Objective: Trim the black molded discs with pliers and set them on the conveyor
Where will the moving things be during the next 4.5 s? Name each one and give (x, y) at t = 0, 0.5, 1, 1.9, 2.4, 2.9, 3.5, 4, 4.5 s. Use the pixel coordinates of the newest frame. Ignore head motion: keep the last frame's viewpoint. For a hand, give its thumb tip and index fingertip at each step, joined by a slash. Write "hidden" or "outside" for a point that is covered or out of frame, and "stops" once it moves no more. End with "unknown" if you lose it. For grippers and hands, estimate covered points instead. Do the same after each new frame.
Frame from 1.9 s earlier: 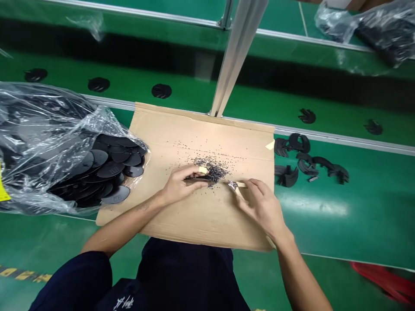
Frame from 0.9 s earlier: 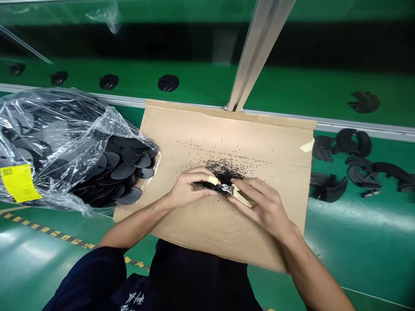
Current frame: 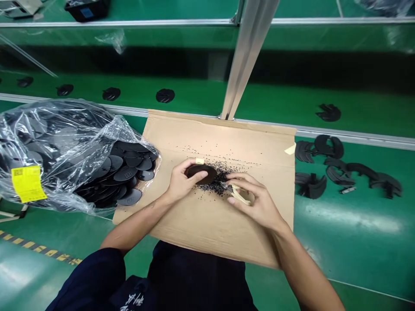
yellow-handled cutting pliers: (237, 193) (233, 216) (236, 194) (237, 198) (240, 186) (258, 206) (263, 206) stops
black molded disc: (200, 174) (209, 189) (216, 187) (222, 192) (217, 188) (198, 123) (186, 103) stops
black curved notched plastic piece: (328, 112) (328, 112) (328, 112) (328, 112) (328, 112) (328, 112) (328, 112) (327, 124) (326, 138)
left hand: (210, 172)/(206, 165) (213, 187)/(221, 182) (214, 189)/(220, 182) (217, 193)/(223, 186) (216, 186)/(221, 177) (198, 116)/(201, 118) (178, 137)/(182, 134) (127, 207)/(139, 202) (147, 155)/(148, 154)
right hand: (227, 195)/(224, 184) (227, 215)/(222, 197) (233, 194)/(228, 181) (232, 198)/(228, 190) (240, 190)/(240, 179) (254, 211)/(257, 196) (291, 172)/(287, 163) unknown

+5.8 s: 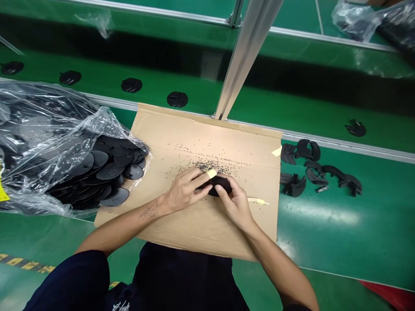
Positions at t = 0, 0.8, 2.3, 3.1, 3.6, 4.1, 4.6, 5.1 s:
yellow-handled cutting pliers: (255, 201) (255, 201) (255, 201) (240, 203) (228, 188) (228, 190) (228, 190) (226, 186)
black molded disc: (216, 186) (210, 188) (208, 197) (197, 182) (199, 182) (201, 182) (200, 184) (201, 181)
left hand: (210, 184)/(217, 171) (214, 191)/(218, 176) (212, 200)/(215, 190) (208, 186)/(209, 177) (208, 187)/(210, 177) (209, 187)/(211, 178) (210, 190)/(212, 181) (208, 183)/(213, 173)
right hand: (216, 183)/(212, 175) (217, 189)/(216, 184) (213, 197)/(209, 196) (240, 212)/(243, 193) (223, 192)/(221, 176) (223, 193)/(223, 175) (224, 191)/(223, 179) (222, 187)/(223, 172)

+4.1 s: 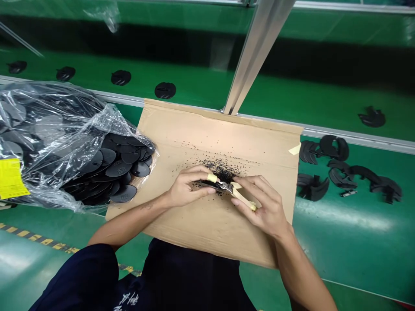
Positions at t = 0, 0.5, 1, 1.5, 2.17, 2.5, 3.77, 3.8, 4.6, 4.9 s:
yellow-handled cutting pliers: (237, 193) (238, 192) (235, 188) (234, 200) (241, 193) (239, 194) (238, 190) (238, 189) (259, 215) (264, 204)
black molded disc: (207, 184) (206, 187) (208, 183) (215, 179) (216, 189) (216, 191) (214, 187) (214, 185) (211, 101) (198, 95)
left hand: (216, 190)/(218, 180) (217, 193)/(219, 183) (216, 185)/(221, 174) (213, 181)/(209, 171) (213, 188)/(218, 182) (215, 190)/(220, 185) (213, 187)/(218, 179) (214, 185)/(217, 177) (214, 103)/(217, 98) (199, 111)/(199, 111)
right hand: (232, 197)/(232, 177) (233, 195)/(232, 182) (231, 189)/(232, 173) (229, 201)/(226, 186) (235, 196)/(238, 179) (234, 195)/(236, 179) (232, 188)/(236, 176) (233, 187)/(237, 175) (254, 222)/(265, 205) (318, 213)/(325, 195)

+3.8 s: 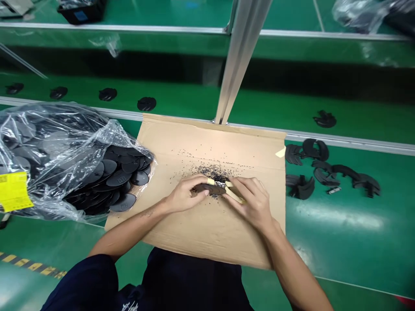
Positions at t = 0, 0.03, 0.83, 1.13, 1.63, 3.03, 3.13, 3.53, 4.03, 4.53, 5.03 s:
yellow-handled cutting pliers: (230, 191) (231, 190) (252, 213) (256, 202) stops
black molded disc: (208, 189) (209, 188) (214, 116) (174, 109) stops
black molded disc: hidden hidden hidden hidden (135, 176) (202, 193) (203, 199) (192, 197) (189, 197) (209, 185) (210, 183)
black curved notched plastic piece: (303, 188) (303, 188) (303, 188) (301, 191) (320, 182) (219, 189) (223, 192) (216, 188) (221, 180) (218, 181) hidden
left hand: (207, 188)/(211, 181) (208, 187)/(210, 180) (204, 114)/(207, 109) (191, 121)/(192, 121) (139, 171)/(142, 171) (202, 188)/(197, 187) (206, 188)/(203, 189) (202, 168)/(204, 173) (191, 201)/(191, 191) (207, 182)/(204, 173) (206, 182)/(205, 172)
right hand: (225, 189)/(227, 177) (226, 188)/(228, 176) (247, 221)/(256, 203) (303, 207)/(308, 190) (332, 180)/(321, 182) (214, 185)/(208, 185) (210, 190)/(210, 188) (203, 189)/(207, 181) (218, 178)/(216, 170) (215, 183)/(219, 179) (216, 181)/(222, 181)

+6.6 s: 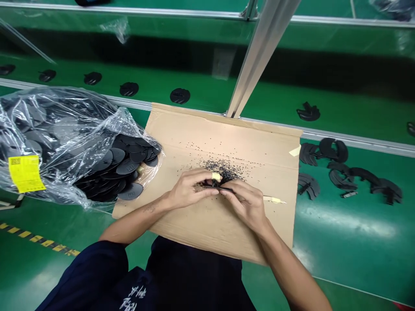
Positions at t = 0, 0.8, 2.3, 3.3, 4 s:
yellow-handled cutting pliers: (268, 200) (268, 200) (268, 200) (242, 188) (237, 193)
black molded disc: (213, 185) (213, 195) (213, 190) (211, 182) (212, 186)
left hand: (218, 190)/(222, 178) (219, 200)/(225, 186) (216, 195)/(222, 184) (216, 188)/(217, 177) (215, 188)/(220, 182)
right hand: (221, 191)/(216, 188) (219, 196)/(212, 192) (224, 195)/(222, 187) (237, 189)/(232, 173) (232, 196)/(231, 177)

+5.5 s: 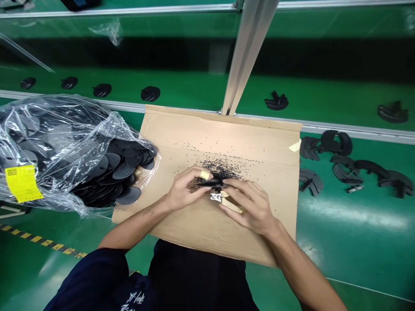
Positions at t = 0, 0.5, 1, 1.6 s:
yellow-handled cutting pliers: (226, 200) (239, 191) (236, 195) (240, 197)
black molded disc: (210, 183) (213, 189) (214, 193) (216, 195)
left hand: (211, 186)/(212, 178) (211, 188)/(217, 182) (212, 189)/(218, 184) (212, 192)/(219, 187)
right hand: (219, 203)/(219, 191) (235, 193)/(234, 178) (232, 195)/(230, 180) (233, 198)/(227, 188)

